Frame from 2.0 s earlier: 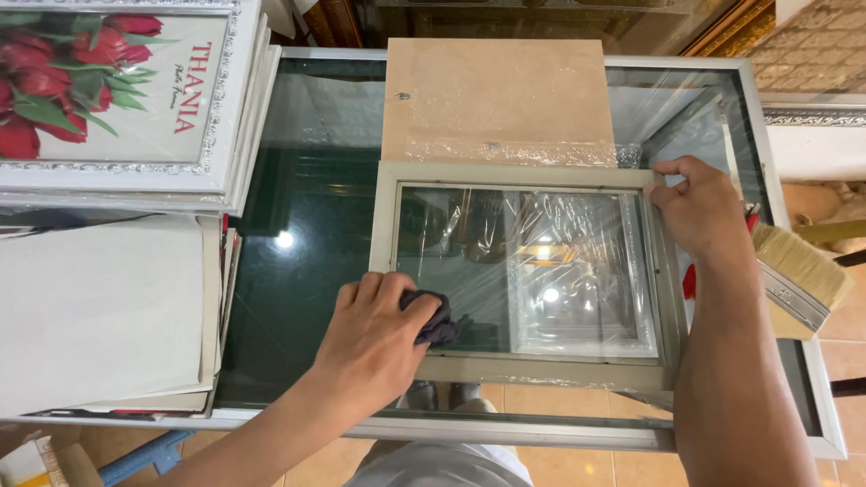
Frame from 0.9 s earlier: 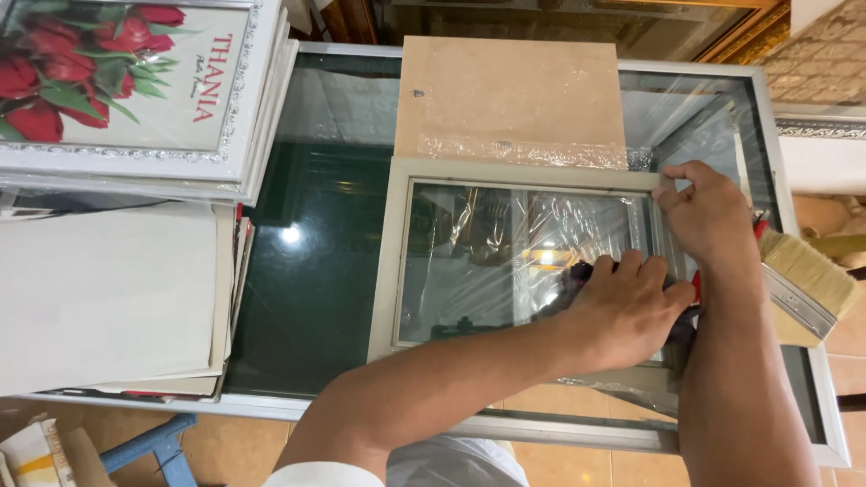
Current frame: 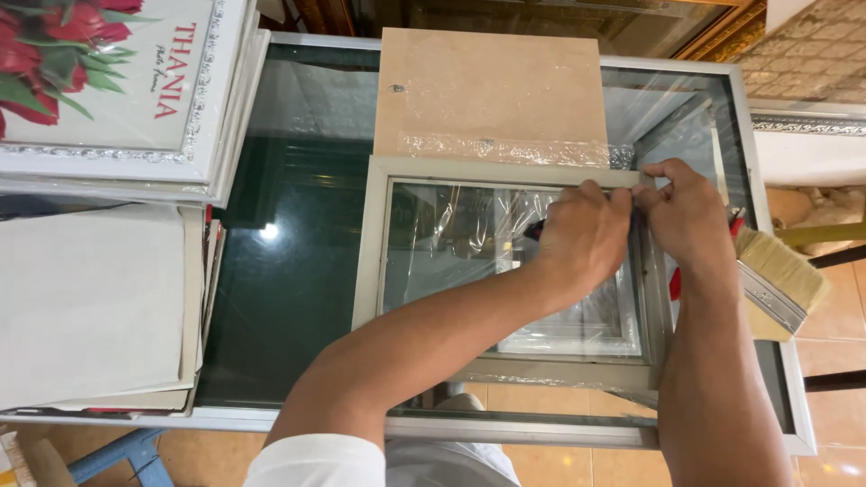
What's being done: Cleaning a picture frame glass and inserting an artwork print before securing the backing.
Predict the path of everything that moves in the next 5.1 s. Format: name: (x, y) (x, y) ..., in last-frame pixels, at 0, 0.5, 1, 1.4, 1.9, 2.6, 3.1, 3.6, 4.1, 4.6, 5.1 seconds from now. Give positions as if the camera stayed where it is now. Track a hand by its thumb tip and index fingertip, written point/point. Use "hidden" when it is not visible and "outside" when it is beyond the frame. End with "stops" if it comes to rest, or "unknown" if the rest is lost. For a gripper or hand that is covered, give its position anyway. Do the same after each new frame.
dark navy cleaning cloth: (544, 230) (454, 197) (496, 225) (562, 222) (429, 205) (535, 236) (480, 234) (545, 214) (609, 323) (442, 307) (436, 307)
left hand: (608, 224)/(604, 210) (465, 211)/(448, 189) (537, 220)/(527, 202) (622, 223)/(634, 188) (439, 220)/(410, 202) (548, 243)/(547, 220) (492, 245)/(481, 231) (609, 212)/(612, 200) (605, 341)/(615, 305) (439, 339)/(461, 307) (418, 325)/(454, 302)

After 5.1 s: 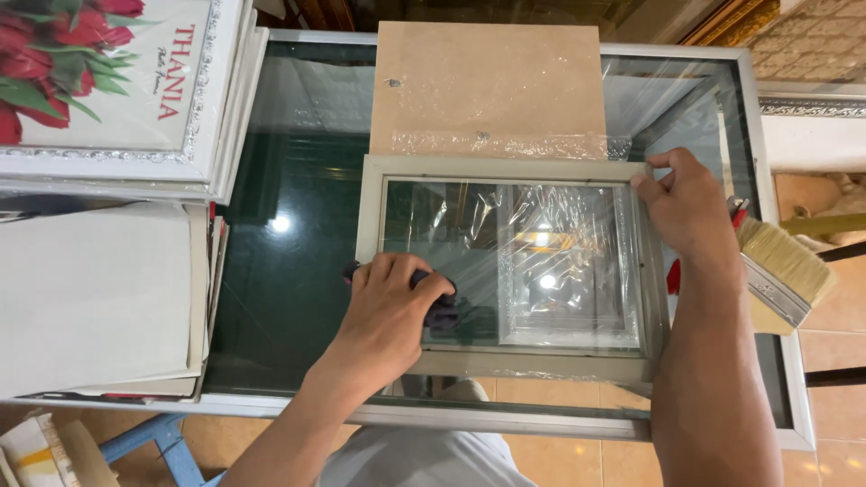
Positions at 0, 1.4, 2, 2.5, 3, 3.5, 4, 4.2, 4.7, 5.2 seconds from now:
dark navy cleaning cloth: (428, 298) (515, 216) (431, 223) (544, 228) (608, 312) (410, 324) (628, 289) (536, 282) (524, 237) (556, 230)
left hand: (411, 316)/(445, 293) (553, 220)/(546, 195) (435, 250)/(421, 210) (610, 218)/(603, 195) (605, 319)/(620, 297) (384, 333)/(427, 334) (606, 301)/(654, 295) (561, 351)/(552, 301) (559, 272)/(540, 271) (572, 268)/(575, 227)

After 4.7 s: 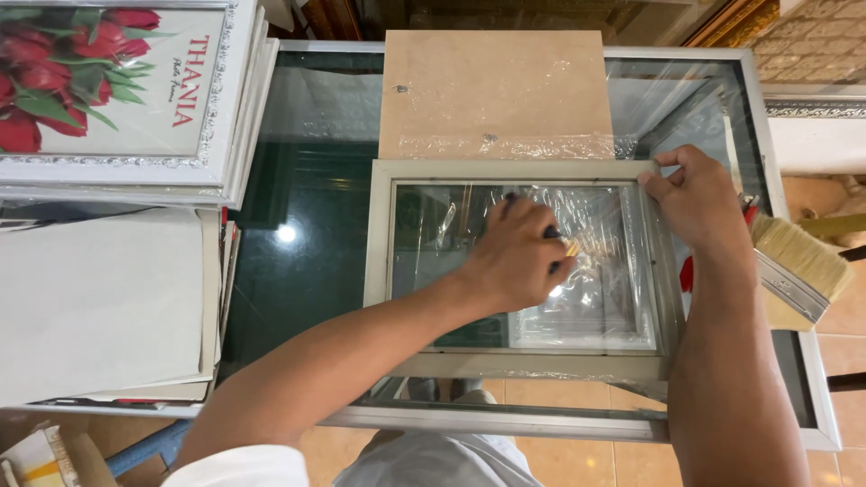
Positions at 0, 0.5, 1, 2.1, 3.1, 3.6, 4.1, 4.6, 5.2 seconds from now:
dark navy cleaning cloth: (536, 233) (568, 226) (485, 205) (427, 211) (624, 205) (552, 202) (501, 277) (471, 306) (548, 245)
left hand: (572, 268)/(552, 266) (584, 264)/(587, 223) (508, 222)/(486, 202) (445, 237)/(439, 212) (634, 194)/(631, 175) (510, 169)/(496, 135) (471, 245)/(473, 266) (422, 261)/(484, 270) (445, 195)/(422, 167)
right hand: (644, 179)/(660, 164) (643, 178)/(657, 164) (643, 178)/(659, 163) (640, 178)/(655, 163) (678, 157)/(687, 140) (572, 200)/(567, 178) (529, 255)/(523, 242) (509, 308)/(487, 247) (578, 227)/(564, 196)

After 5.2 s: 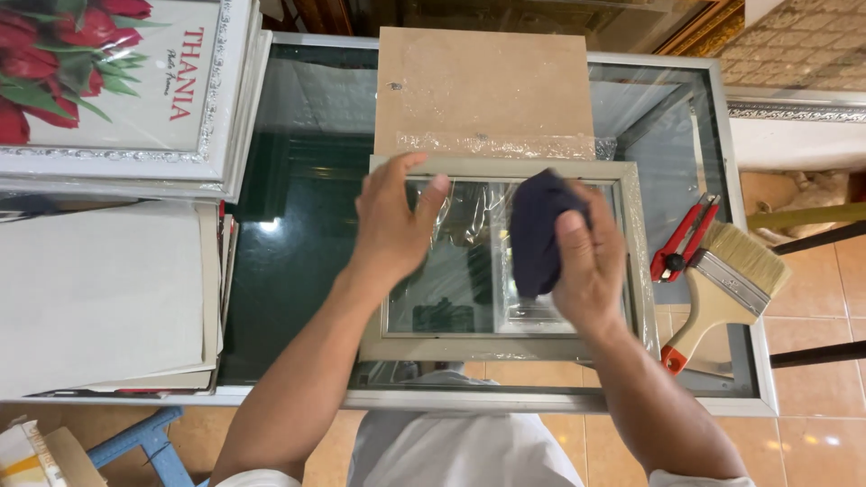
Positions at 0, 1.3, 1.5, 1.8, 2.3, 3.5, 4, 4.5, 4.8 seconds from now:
dark navy cleaning cloth: (541, 233) (392, 183) (482, 186) (600, 192) (413, 203) (593, 250) (596, 243) (583, 244) (574, 211)
left hand: (443, 183)/(419, 156) (389, 148)/(378, 152) (390, 149)/(380, 151) (391, 147)/(380, 151) (390, 149)/(379, 154) (389, 149)/(378, 155) (386, 149)/(377, 153) (380, 145)/(370, 149) (383, 153)/(374, 154)
right hand: (571, 215)/(556, 187) (393, 209)/(401, 177) (479, 198)/(495, 172) (589, 202)/(619, 175) (406, 226)/(414, 191) (583, 259)/(602, 222) (585, 255)/(611, 217) (576, 263)/(599, 214) (575, 221)/(584, 174)

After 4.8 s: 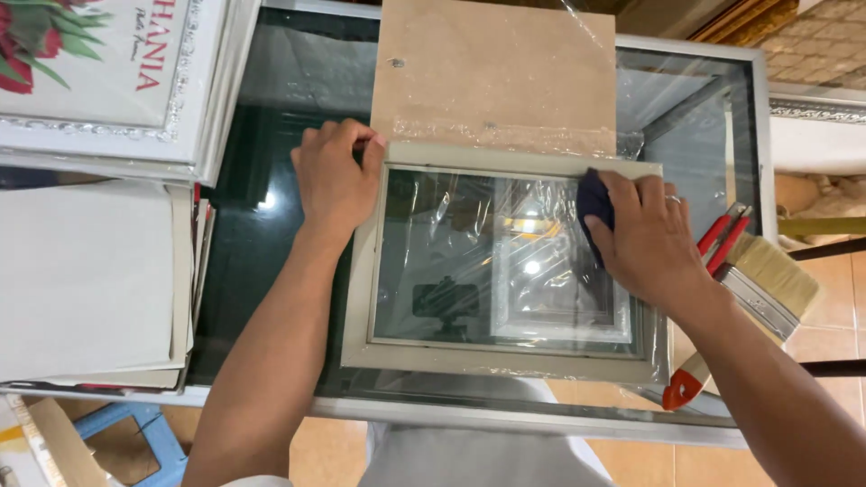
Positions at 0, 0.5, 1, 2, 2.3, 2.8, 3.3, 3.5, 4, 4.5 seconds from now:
dark navy cleaning cloth: (595, 208) (400, 236) (422, 309) (585, 241) (589, 204) (548, 276) (582, 245) (499, 234) (548, 222) (485, 213)
left hand: (382, 136)/(372, 137) (376, 136)/(365, 137) (374, 132)/(365, 134) (376, 133)/(368, 135) (376, 132)/(368, 133) (377, 142)/(365, 127) (369, 183)/(348, 136) (371, 184)/(362, 127) stops
right hand: (595, 220)/(610, 167) (414, 263)/(386, 232) (449, 335)/(410, 309) (591, 257)/(598, 193) (597, 224)/(596, 173) (556, 302)/(544, 253) (579, 256)/(598, 214) (500, 258)/(514, 214) (544, 231)/(570, 198) (482, 229)/(503, 193)

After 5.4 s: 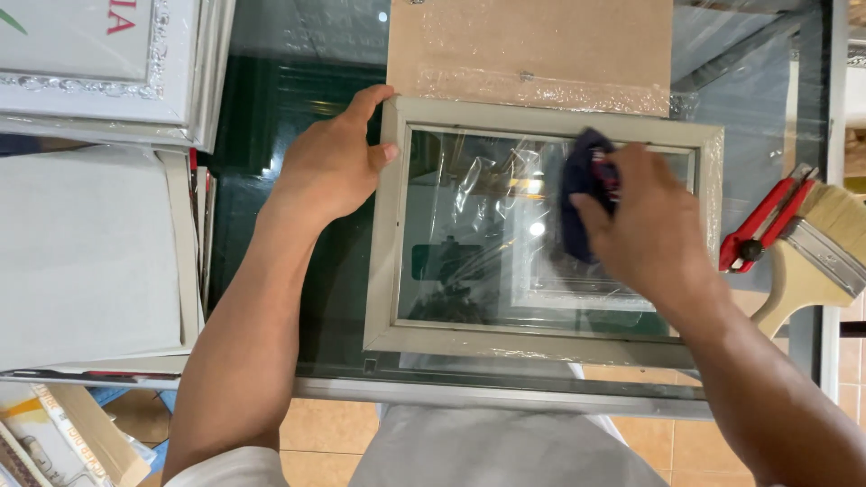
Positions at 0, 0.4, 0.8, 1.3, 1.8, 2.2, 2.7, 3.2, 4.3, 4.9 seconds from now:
dark navy cleaning cloth: (587, 192) (423, 160) (674, 228) (425, 181) (633, 246) (442, 240) (609, 272) (419, 138) (649, 195) (574, 338)
left hand: (391, 150)/(382, 90) (393, 154)/(386, 89) (387, 153)/(378, 90) (398, 145)/(386, 81) (391, 145)/(382, 86) (393, 142)/(382, 81) (392, 144)/(384, 84) (394, 149)/(387, 83) (392, 149)/(383, 87) (555, 344)/(613, 260)
right hand: (578, 202)/(612, 161) (430, 184)/(437, 131) (660, 233)/(707, 208) (428, 205)/(450, 157) (621, 260)/(666, 224) (446, 261)/(464, 215) (596, 293)/(629, 249) (441, 164)/(432, 120) (652, 209)/(657, 160) (567, 333)/(546, 296)

